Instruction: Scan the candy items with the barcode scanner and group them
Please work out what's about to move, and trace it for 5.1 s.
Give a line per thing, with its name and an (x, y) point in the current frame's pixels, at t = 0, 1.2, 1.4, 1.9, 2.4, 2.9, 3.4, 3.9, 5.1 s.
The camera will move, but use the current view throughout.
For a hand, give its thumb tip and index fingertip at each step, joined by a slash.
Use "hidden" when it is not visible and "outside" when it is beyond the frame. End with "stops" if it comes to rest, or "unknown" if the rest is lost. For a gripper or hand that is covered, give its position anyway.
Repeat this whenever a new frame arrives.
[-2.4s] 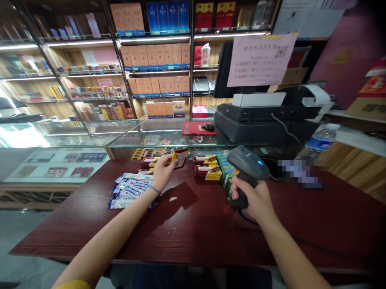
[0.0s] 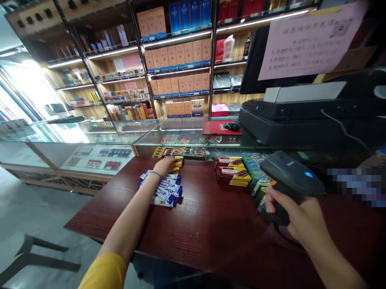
black handheld barcode scanner: (289, 183) (288, 183) (283, 182) (252, 188) (253, 189) (280, 180) (295, 178) (298, 177) (283, 182)
maroon and yellow chocolate packet: (173, 161) (184, 148) (188, 149) (193, 155) (193, 156) (196, 154) (226, 158) (233, 165) (228, 163)
left hand: (172, 166)/(178, 160) (184, 152)/(179, 149) (190, 154)/(183, 151) (195, 161)/(190, 157) (195, 162)/(189, 157) (198, 158)/(191, 154) (221, 163)/(225, 160) (234, 175)/(239, 174) (173, 159)/(175, 156)
right hand: (266, 186)/(270, 194) (265, 188)/(270, 197) (261, 189)/(266, 200) (245, 198)/(252, 208) (246, 199)/(255, 210) (261, 187)/(269, 201) (275, 184)/(279, 192) (276, 183)/(280, 195) (263, 187)/(269, 198)

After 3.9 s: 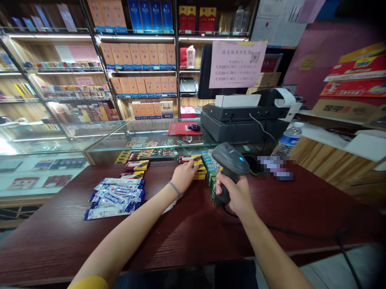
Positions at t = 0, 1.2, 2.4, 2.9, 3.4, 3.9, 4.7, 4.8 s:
black handheld barcode scanner: (229, 165) (221, 171) (218, 171) (218, 172) (216, 172) (210, 175) (203, 180) (207, 177)
maroon and yellow chocolate packet: (137, 165) (137, 165) (134, 167) (136, 167) (144, 159) (144, 153) (146, 155) (148, 155)
left hand: (193, 171)/(198, 169) (136, 162)/(138, 160) (135, 166)/(137, 165) (134, 170)/(137, 168) (141, 160)/(143, 157) (147, 156)/(146, 154) (149, 158)/(146, 155) (150, 159)/(147, 156)
right hand: (216, 172)/(220, 181) (208, 177)/(213, 185) (205, 179)/(209, 185) (205, 180)/(210, 189) (205, 181)/(210, 192) (201, 183)/(207, 194) (196, 190)/(201, 195) (199, 188)/(204, 195)

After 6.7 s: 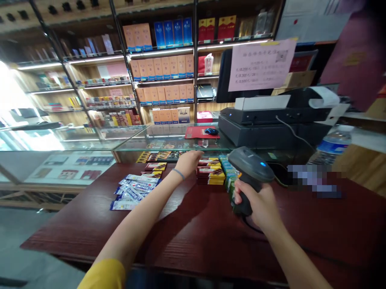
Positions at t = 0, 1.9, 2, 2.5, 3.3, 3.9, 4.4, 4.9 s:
black handheld barcode scanner: (250, 173) (235, 177) (234, 177) (235, 177) (227, 181) (216, 186) (243, 173) (262, 168)
maroon and yellow chocolate packet: (156, 166) (157, 159) (158, 156) (169, 162) (176, 163) (173, 160) (175, 158) (210, 159)
left hand: (198, 157)/(202, 155) (154, 160)/(157, 157) (157, 156)/(159, 154) (168, 160)/(174, 155) (175, 165)/(172, 158) (171, 164)/(167, 159) (174, 156)/(172, 153) (208, 160)/(213, 157)
right hand: (233, 179)/(237, 186) (220, 184)/(228, 194) (219, 186)/(226, 195) (221, 185)/(228, 195) (218, 190)/(224, 199) (211, 198)/(213, 200) (230, 180)/(234, 191) (245, 173)/(250, 182)

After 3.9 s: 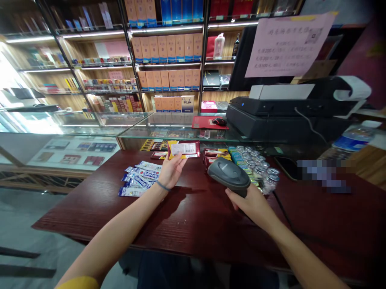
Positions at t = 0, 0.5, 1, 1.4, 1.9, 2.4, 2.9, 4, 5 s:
black handheld barcode scanner: (230, 177) (264, 166) (288, 161) (288, 161) (285, 162) (277, 164) (257, 170) (256, 169) (254, 168)
maroon and yellow chocolate packet: (184, 149) (186, 147) (220, 151) (222, 153) (221, 152) (217, 151) stops
maroon and yellow chocolate packet: (159, 155) (159, 155) (159, 155) (159, 155) (159, 155) (159, 155) (159, 155) (163, 154) (187, 143)
left hand: (182, 153)/(178, 148) (186, 145)/(183, 142) (218, 151)/(224, 148) (221, 155)/(226, 152) (222, 156)/(227, 155) (199, 144)/(202, 139) (161, 148)/(162, 147) (164, 157)/(166, 155) (186, 148)/(182, 144)
right hand: (225, 189)/(227, 191) (248, 173)/(252, 184) (267, 166)/(271, 176) (269, 166)/(272, 175) (265, 168)/(266, 177) (258, 168)/(261, 179) (240, 177)/(245, 188) stops

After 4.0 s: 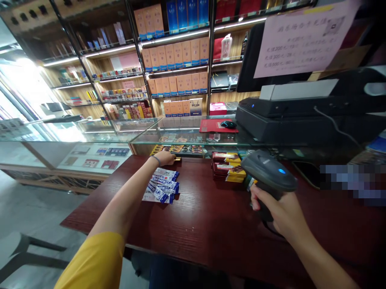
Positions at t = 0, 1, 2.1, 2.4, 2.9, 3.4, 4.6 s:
black handheld barcode scanner: (268, 177) (265, 176) (267, 176) (278, 172) (294, 171) (293, 170) (274, 178)
maroon and yellow chocolate packet: (172, 159) (194, 148) (191, 153) (206, 156) (230, 160) (229, 160) (226, 158)
left hand: (173, 161)/(174, 160) (193, 153)/(189, 150) (189, 154)/(186, 154) (206, 156)/(202, 153) (236, 167)/(237, 168) (232, 171)/(241, 168) (163, 159)/(164, 158)
right hand: (250, 185)/(254, 196) (250, 184)/(255, 197) (252, 184)/(258, 196) (261, 179)/(266, 186) (273, 175)/(279, 185) (272, 177)/(277, 185) (252, 185)/(259, 192)

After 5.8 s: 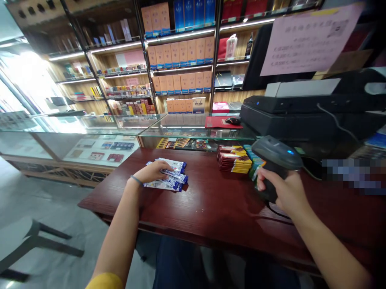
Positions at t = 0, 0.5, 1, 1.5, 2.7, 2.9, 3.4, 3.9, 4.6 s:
black handheld barcode scanner: (276, 161) (274, 162) (297, 158) (315, 186) (298, 194) (329, 196) (341, 199) (346, 199) (344, 197)
blue and white candy stick packet: (171, 174) (168, 159) (176, 146) (218, 161) (222, 172) (233, 190) (235, 196) (245, 187) (243, 172)
left hand: (169, 177)/(174, 172) (168, 160)/(170, 159) (177, 146)/(173, 149) (217, 158)/(218, 156) (220, 175)/(219, 172) (228, 183)/(227, 184) (224, 186)/(230, 191) (224, 186)/(231, 185) (226, 178)/(228, 176)
right hand: (257, 168)/(263, 176) (253, 170)/(260, 175) (269, 169)/(277, 174) (287, 194)/(292, 206) (286, 206)/(291, 213) (304, 205)/(312, 216) (312, 208)/(328, 227) (314, 205)/(326, 219) (313, 202)/(322, 213)

